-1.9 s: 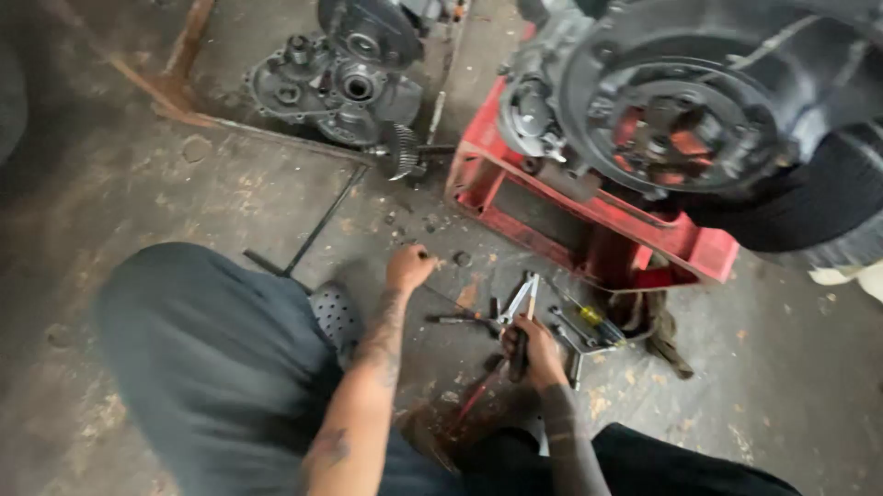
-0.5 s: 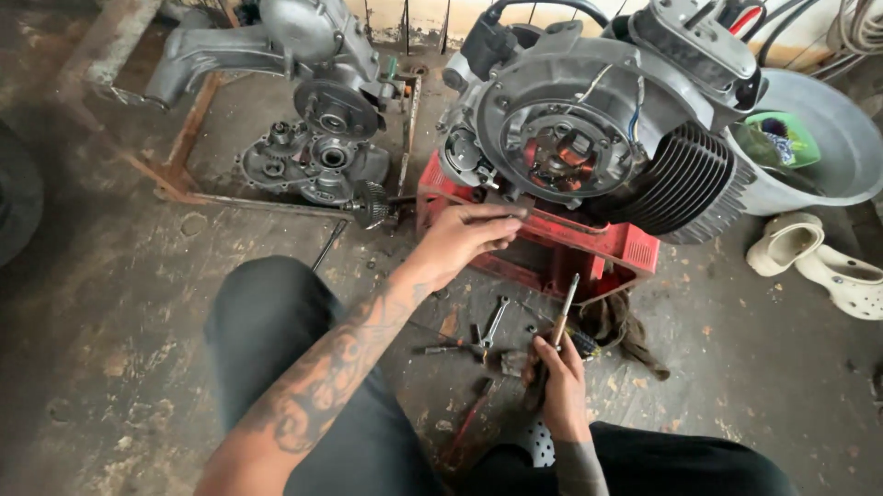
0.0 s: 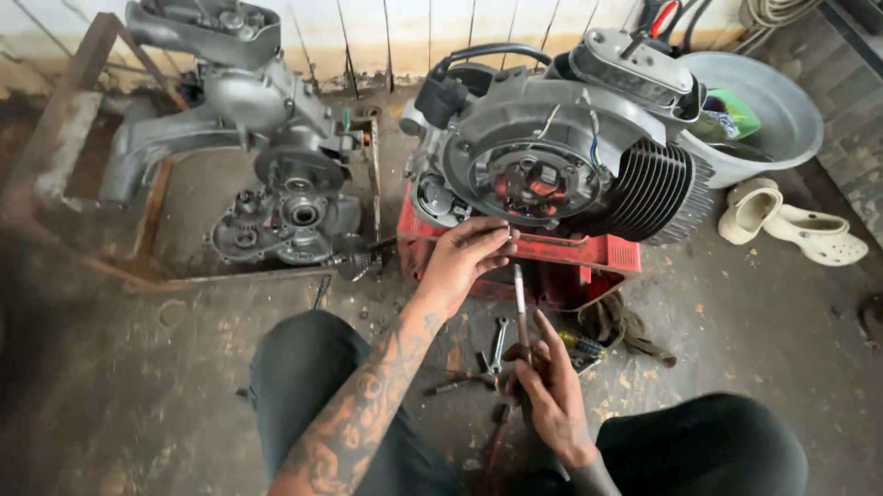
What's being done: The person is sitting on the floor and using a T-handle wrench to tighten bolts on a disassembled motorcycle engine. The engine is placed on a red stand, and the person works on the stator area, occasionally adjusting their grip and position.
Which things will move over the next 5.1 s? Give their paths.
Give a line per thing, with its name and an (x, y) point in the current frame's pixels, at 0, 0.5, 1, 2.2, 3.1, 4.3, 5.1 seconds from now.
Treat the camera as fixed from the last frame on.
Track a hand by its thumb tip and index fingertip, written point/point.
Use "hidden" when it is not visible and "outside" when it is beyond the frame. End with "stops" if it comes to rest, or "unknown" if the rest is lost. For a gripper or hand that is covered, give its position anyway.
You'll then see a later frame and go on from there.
large dark-handled screwdriver: (524, 335) (479, 294) (474, 285) (496, 264) (515, 245) (518, 250) (522, 255)
small screw: (515, 236) (462, 214) (452, 218) hidden hidden hidden hidden
left hand: (498, 237)/(504, 227) (443, 224)/(450, 213) (442, 223)/(448, 213) (499, 213)/(505, 191) (501, 208)/(519, 179) (486, 204)/(495, 207) (530, 236)/(534, 242)
right hand: (521, 370)/(536, 315) (477, 326)/(484, 277) (472, 321)/(475, 274) (500, 274)/(509, 241) (521, 244)/(524, 217) (532, 237)/(511, 243) (540, 250)/(508, 261)

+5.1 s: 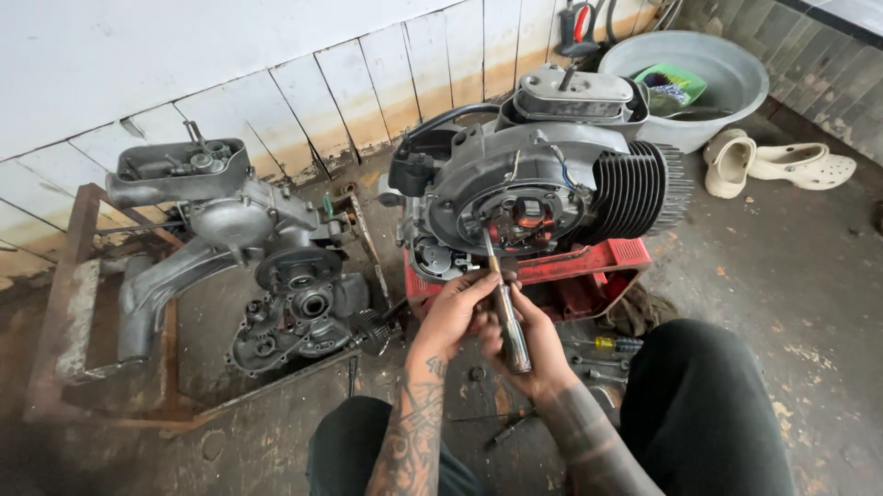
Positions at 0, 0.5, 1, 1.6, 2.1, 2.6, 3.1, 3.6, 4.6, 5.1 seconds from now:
left hand: (502, 273)/(509, 276) (489, 275)/(508, 276) (485, 271)/(502, 265) (479, 267)/(498, 261) (474, 265)/(495, 250) (487, 271)/(486, 267) (487, 295)/(497, 281) (480, 293)/(496, 277) (474, 283)/(490, 249) (485, 278)/(492, 247)
right hand: (516, 282)/(491, 302) (486, 332)/(502, 319) (525, 311)/(516, 317) (506, 321)/(492, 304) (516, 312)/(491, 314) (507, 321)/(490, 323) (507, 318)/(491, 316) (498, 310)/(480, 316) (503, 330)/(477, 305) (498, 327)/(496, 309)

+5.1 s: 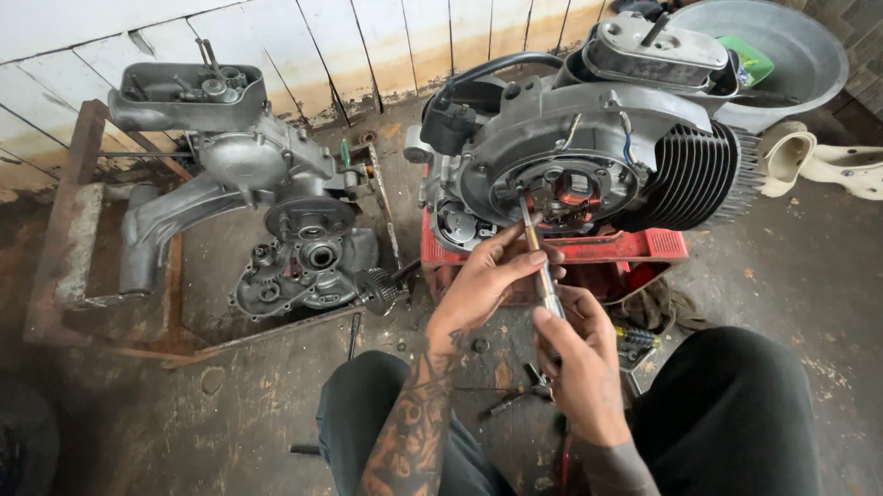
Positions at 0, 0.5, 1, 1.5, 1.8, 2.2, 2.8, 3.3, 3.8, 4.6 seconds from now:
left hand: (538, 259)/(547, 223) (533, 262)/(546, 226) (548, 261)/(534, 238) (542, 263)/(532, 240) (536, 271)/(545, 251) (541, 267)/(544, 253) (530, 258)/(554, 237) (538, 265)/(553, 236) (522, 267)/(519, 205) (531, 214)/(528, 190)
right hand: (547, 316)/(543, 294) (581, 302)/(563, 302) (555, 301)/(525, 302) (555, 292)/(528, 294) (557, 290)/(538, 290) (566, 292)/(542, 287) (528, 323)/(522, 310) (554, 321)/(533, 311) (554, 320)/(523, 315) (520, 330)/(532, 309)

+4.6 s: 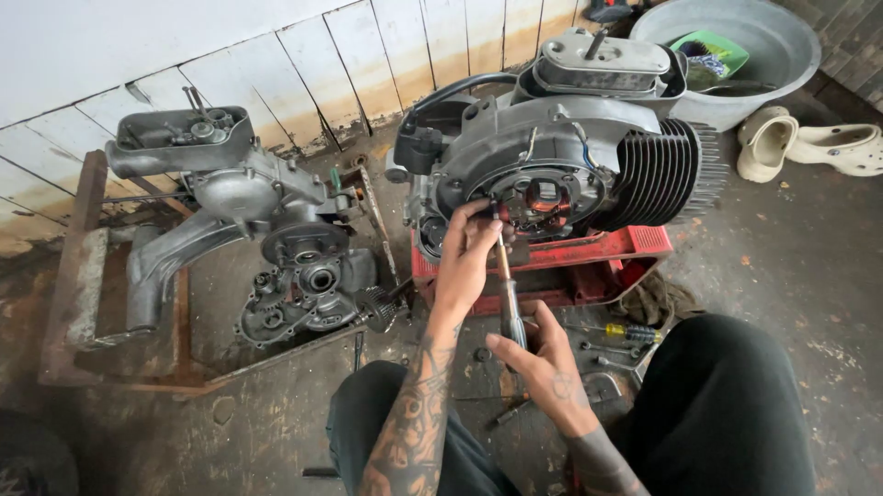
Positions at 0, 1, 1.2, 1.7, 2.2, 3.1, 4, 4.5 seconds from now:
large dark-handled screwdriver: (506, 282) (566, 323) (584, 316) (588, 301) (564, 297) (547, 297) (560, 286) (569, 282)
small screw: hidden (567, 243) (591, 235) (579, 222) (563, 223) hidden hidden hidden
left hand: (495, 228)/(491, 205) (562, 263)/(564, 253) (589, 268)/(589, 245) (571, 254)/(561, 231) (552, 271)/(541, 233) (519, 266)/(509, 227) (525, 251)/(538, 231) (536, 253)/(555, 238)
right hand: (494, 342)/(505, 320) (545, 385)/(556, 350) (569, 375)/(583, 327) (579, 358)/(600, 297) (564, 353)/(584, 303) (569, 351)/(579, 298) (579, 340)/(575, 295) (586, 331)/(570, 289)

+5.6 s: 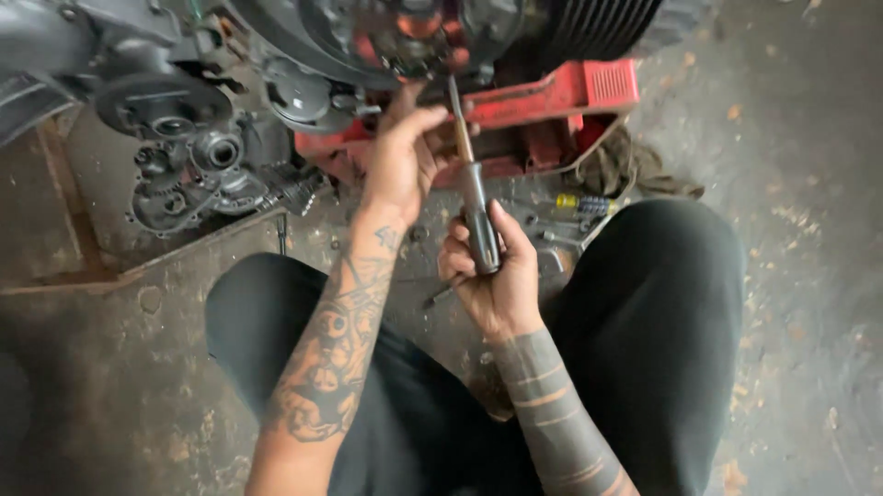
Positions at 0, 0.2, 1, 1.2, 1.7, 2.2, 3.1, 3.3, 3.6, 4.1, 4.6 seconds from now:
large dark-handled screwdriver: (469, 164) (459, 173) (429, 183) (433, 182) (440, 186) (436, 187) (436, 188) (428, 180) (435, 179) (427, 173) (437, 175)
left hand: (435, 118)/(441, 76) (443, 122)/(434, 89) (434, 179)/(436, 163) (435, 181)/(439, 187) (446, 184)/(453, 172) (447, 178)/(456, 188) (262, 60)/(211, 18) (241, 36)/(229, 2) (260, 41)/(240, 11) (250, 34)/(233, 3) (250, 43)/(231, 10)
right hand: (498, 206)/(467, 215) (473, 210)/(455, 226) (448, 196)/(428, 209) (459, 187)/(425, 203) (462, 213)/(454, 233) (463, 210)/(434, 211) (439, 219)/(441, 210) (409, 220)/(436, 152) (434, 203)/(453, 154) (414, 202)/(431, 142) (453, 183)/(447, 183)

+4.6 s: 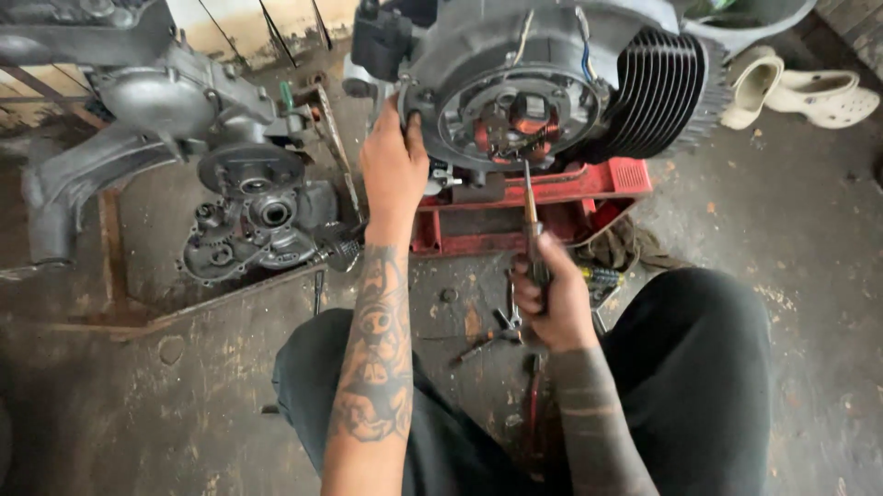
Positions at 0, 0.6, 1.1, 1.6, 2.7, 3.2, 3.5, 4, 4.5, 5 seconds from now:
left hand: (414, 118)/(405, 95) (414, 119)/(403, 89) (411, 122)/(398, 89) (410, 126)/(397, 96) (452, 127)/(407, 96) (465, 130)/(407, 97) (467, 130)/(410, 95) (471, 127)/(419, 95) (478, 122)/(430, 92) (481, 127)/(414, 95)
right hand: (550, 233)/(537, 234) (549, 236)/(542, 239) (556, 233)/(538, 225) (559, 230)/(555, 249) (545, 246)/(530, 241) (548, 245)/(529, 248) (547, 246)/(531, 243) (546, 226)/(517, 234) (556, 220)/(524, 228) (553, 210)/(546, 194)

